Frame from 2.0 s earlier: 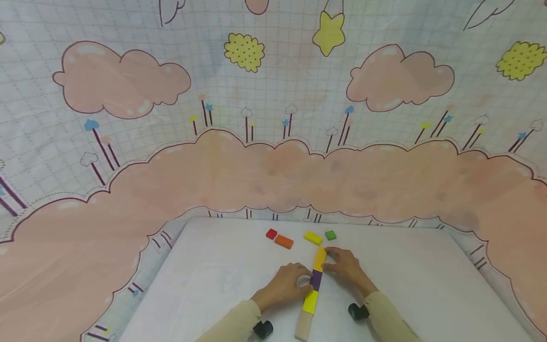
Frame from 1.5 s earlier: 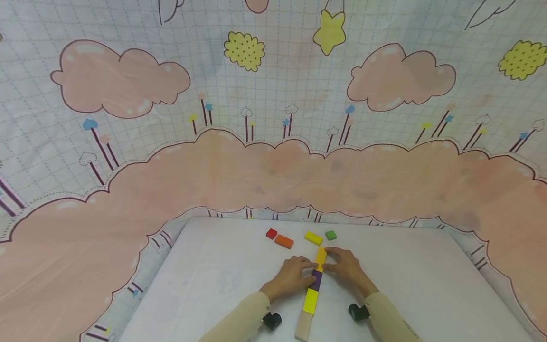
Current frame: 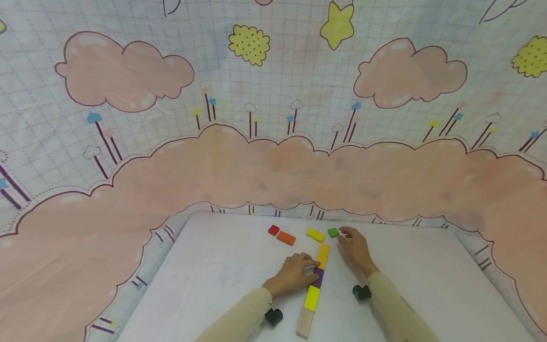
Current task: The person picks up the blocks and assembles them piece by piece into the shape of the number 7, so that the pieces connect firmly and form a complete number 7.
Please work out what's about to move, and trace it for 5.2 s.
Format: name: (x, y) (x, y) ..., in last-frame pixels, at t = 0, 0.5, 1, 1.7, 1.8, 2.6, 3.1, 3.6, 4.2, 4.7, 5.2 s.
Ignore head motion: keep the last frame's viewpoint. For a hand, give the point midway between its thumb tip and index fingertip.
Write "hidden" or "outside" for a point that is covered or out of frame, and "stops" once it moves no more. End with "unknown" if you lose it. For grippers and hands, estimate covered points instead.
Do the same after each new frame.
small green block: (333, 232) (333, 232) (333, 232) (333, 232) (333, 233) (331, 237) (329, 238) (327, 241) stops
right hand: (334, 233) (333, 231) (332, 232) (331, 231) (331, 231) (328, 236) (327, 239) stops

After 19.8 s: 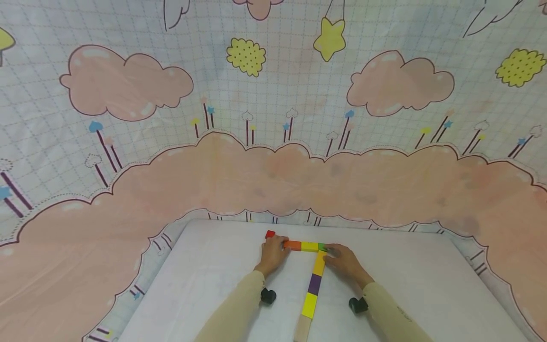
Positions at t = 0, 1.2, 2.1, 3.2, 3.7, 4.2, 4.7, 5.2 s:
small red block: (270, 235) (270, 234) (271, 235) (270, 238) (270, 240) (272, 243) (274, 243) (278, 244)
left hand: (285, 244) (265, 237) (264, 233) (264, 235) (265, 238) (267, 242) stops

